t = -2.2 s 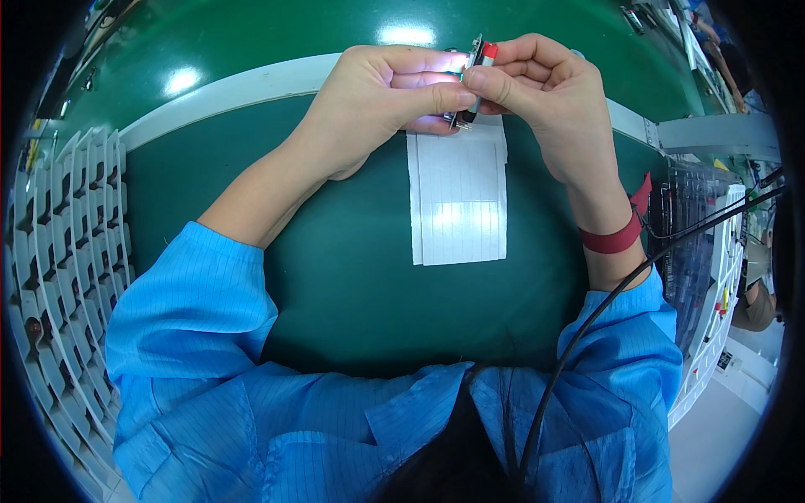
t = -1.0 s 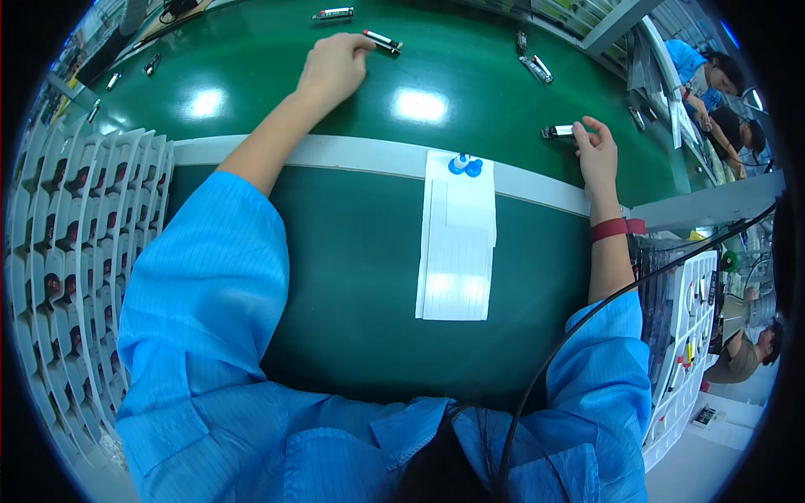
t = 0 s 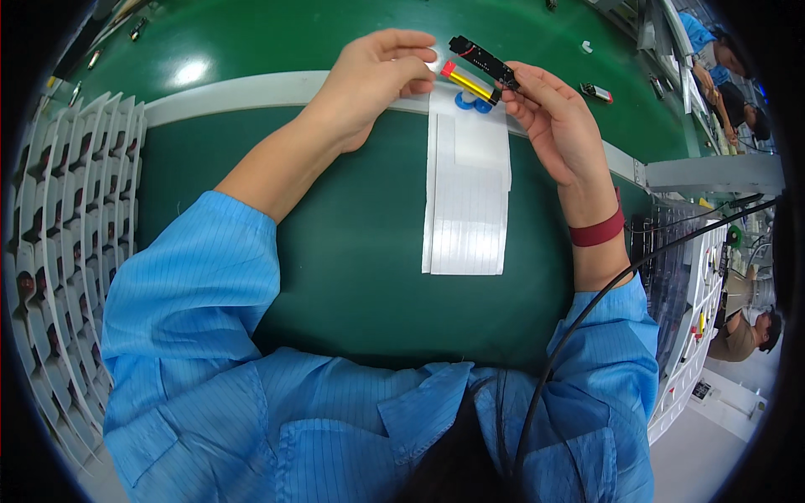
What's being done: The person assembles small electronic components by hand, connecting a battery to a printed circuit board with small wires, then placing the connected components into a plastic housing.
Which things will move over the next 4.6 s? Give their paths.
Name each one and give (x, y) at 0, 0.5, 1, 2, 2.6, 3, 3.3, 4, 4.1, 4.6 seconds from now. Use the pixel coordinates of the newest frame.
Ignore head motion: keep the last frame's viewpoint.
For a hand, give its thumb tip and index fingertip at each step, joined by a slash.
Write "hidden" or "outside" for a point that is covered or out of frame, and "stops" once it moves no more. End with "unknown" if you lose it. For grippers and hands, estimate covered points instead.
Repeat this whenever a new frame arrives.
circuit board with battery: (479, 69) (477, 132) (396, 79) (417, 80) (479, 100) (479, 113) (478, 110) (480, 118) (487, 143) (494, 129)
white adhesive tape strip: hidden hidden hidden (535, 89) (520, 63) (489, 97) (486, 99) (482, 107) (494, 132) (498, 115)
left hand: (436, 69)/(441, 41) (466, 107)/(488, 81) (381, 78)/(384, 69) (400, 77)/(410, 66) (455, 86)/(468, 87) (459, 83)/(471, 89) (460, 88)/(472, 93) (469, 113)/(475, 106) (477, 121)/(488, 119) (487, 123)/(500, 106)
right hand: (526, 72)/(503, 68) (493, 99)/(496, 79) (454, 140)/(448, 115) (529, 139)/(561, 98) (529, 97)/(558, 52) (531, 95)/(537, 76) (525, 98)/(533, 78) (519, 100)/(539, 75) (527, 112)/(527, 78) (519, 106)/(540, 78)

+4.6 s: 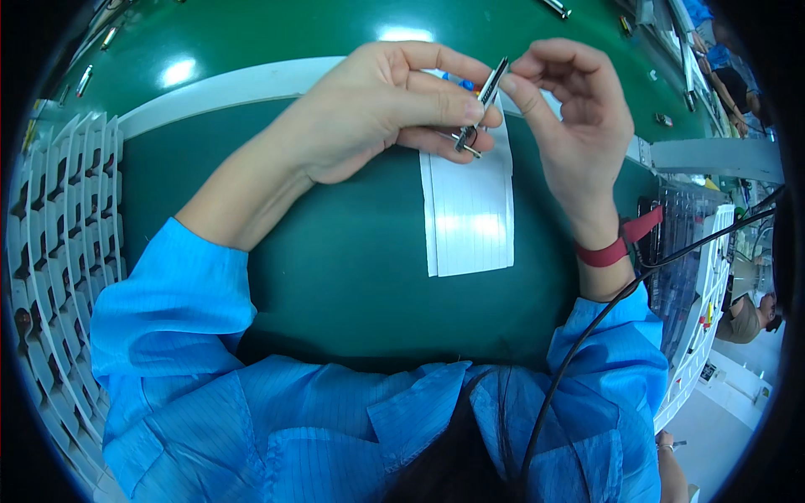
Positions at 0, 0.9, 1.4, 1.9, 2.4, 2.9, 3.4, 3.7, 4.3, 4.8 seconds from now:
circuit board with battery: (484, 104) (478, 98) (480, 101) (474, 60) (479, 75) (488, 86) (490, 89) (489, 89) (490, 89) (501, 95)
white adhesive tape strip: (491, 89) (491, 84) (491, 84) (565, 29) hidden hidden hidden hidden hidden hidden
left hand: (478, 99)/(493, 80) (477, 102)/(491, 86) (481, 104)/(491, 87) (457, 63)/(478, 56) (452, 75)/(476, 59) (460, 101)/(470, 67) (467, 109)/(470, 62) (472, 110)/(475, 63) (475, 112)/(480, 71) (481, 130)/(496, 116)
right hand: (514, 79)/(537, 46) (512, 81)/(529, 67) (514, 74)/(538, 51) (559, 39)/(561, 21) (498, 69)/(471, 73) (496, 75)/(497, 66) (479, 78)/(499, 57) (479, 79)/(503, 63) (477, 79)/(512, 66) (508, 67)/(493, 65)

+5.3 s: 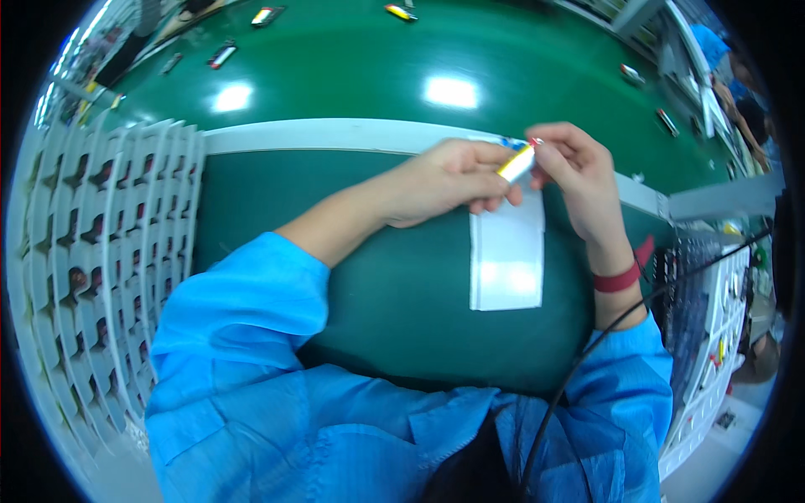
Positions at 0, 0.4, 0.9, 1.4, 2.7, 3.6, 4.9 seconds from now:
circuit board with battery: (518, 163) (572, 113) (671, 169) stops
circuit board with battery: (401, 13) (401, 13) (436, 1) (511, 159) (515, 133) (505, 142) (518, 153)
white adhesive tape strip: hidden hidden hidden hidden (507, 150) (490, 157) (518, 150)
left hand: (514, 191)/(531, 181) (478, 98)/(493, 68) outside (501, 139)/(502, 139) (491, 116)/(502, 122) (494, 125)/(501, 130) (521, 161)/(522, 150)
right hand: (546, 139)/(529, 142) (597, 107)/(589, 110) (607, 102)/(604, 106) (537, 142)/(528, 131) (558, 118)/(559, 103) (543, 124)/(546, 112) (534, 132)/(548, 114)

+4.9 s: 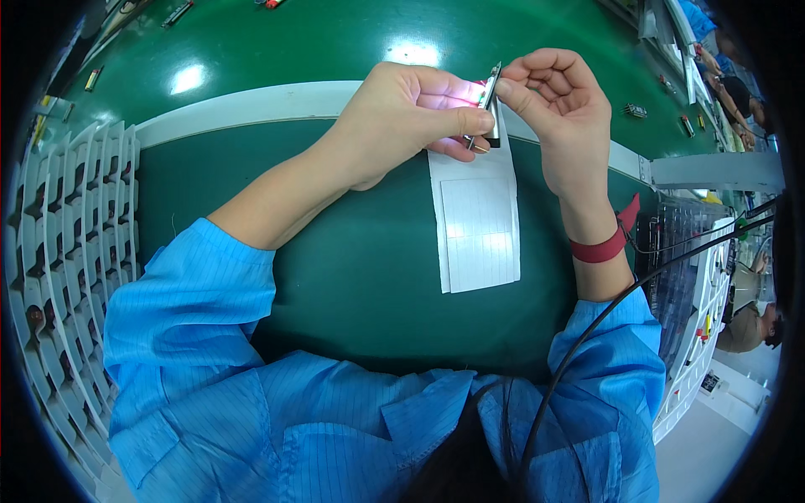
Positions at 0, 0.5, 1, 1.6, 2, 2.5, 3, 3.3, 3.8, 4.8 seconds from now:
circuit board with battery: (487, 107) (486, 131) (490, 115) (466, 75) (466, 74) (463, 75) (484, 91) (486, 95) (485, 100) (489, 106)
white adhesive tape strip: (491, 93) (490, 116) (503, 93) (568, 61) (653, 129) stops
left hand: (489, 119)/(490, 107) (487, 117)/(494, 129) (486, 112)/(496, 119) (455, 83)/(473, 73) (461, 87)/(487, 84) (458, 73)/(481, 70) (468, 102)/(478, 88) (465, 109)/(476, 91) (474, 113)/(477, 87) (488, 137)/(489, 113)
right hand: (505, 86)/(522, 66) (509, 102)/(522, 80) (515, 87)/(532, 75) (576, 84)/(581, 77) (505, 44)/(502, 47) (501, 74)/(472, 73) (495, 85)/(486, 72) (499, 88)/(495, 69) (483, 98)/(496, 81) (506, 89)/(495, 82)

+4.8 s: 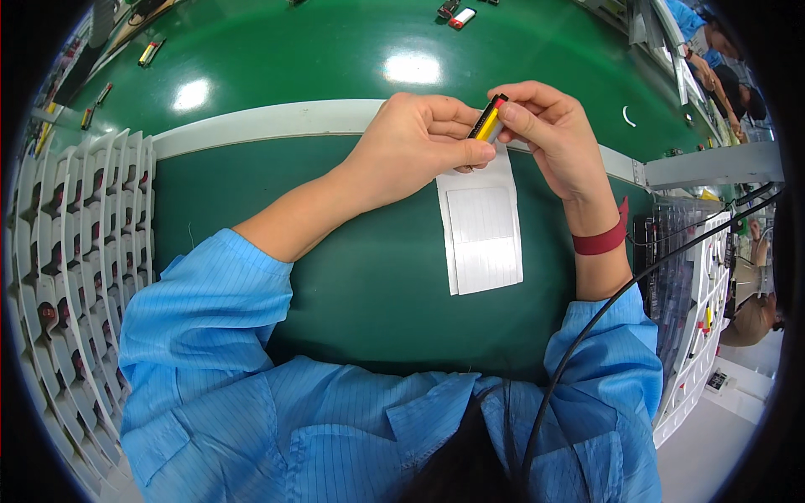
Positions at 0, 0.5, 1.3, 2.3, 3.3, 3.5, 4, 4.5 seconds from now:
circuit board with battery: (488, 122) (562, 82) (605, 111) stops
circuit board with battery: (457, 14) (457, 14) (482, 105) (494, 135) (493, 144) (491, 146) stops
white adhesive tape strip: hidden hidden hidden hidden (531, 182) (496, 138) stops
left hand: (488, 149)/(488, 127) (448, 13)/(433, 0) (456, 92)/(454, 79) (476, 128)/(479, 124) (478, 135)/(483, 127) (476, 129)/(484, 129) (475, 131)/(481, 128) (475, 136)/(482, 130)
right hand: (503, 104)/(493, 98) (579, 69)/(585, 71) (499, 110)/(492, 94) (498, 198)/(498, 175) (560, 193)/(569, 171) (528, 135)/(531, 122) (520, 134)/(525, 122) (517, 136)/(521, 126)

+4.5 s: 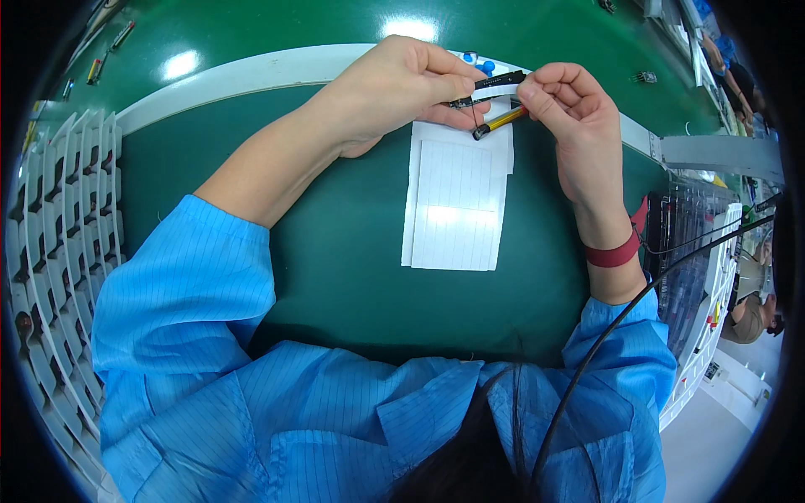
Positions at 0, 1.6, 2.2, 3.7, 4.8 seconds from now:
circuit board with battery: (493, 98) (504, 132) (500, 120) (494, 71) (505, 79)
white adhesive tape strip: (496, 92) (510, 109) (506, 101) hidden hidden
left hand: (477, 85)/(486, 81) (515, 129)/(523, 144) (508, 120)/(521, 132) (487, 67)/(510, 70) (490, 81)/(507, 90)
right hand: (527, 89)/(532, 78) (527, 101)/(544, 82) (537, 97)/(557, 78) (531, 64)/(491, 55) (550, 74)/(510, 44)

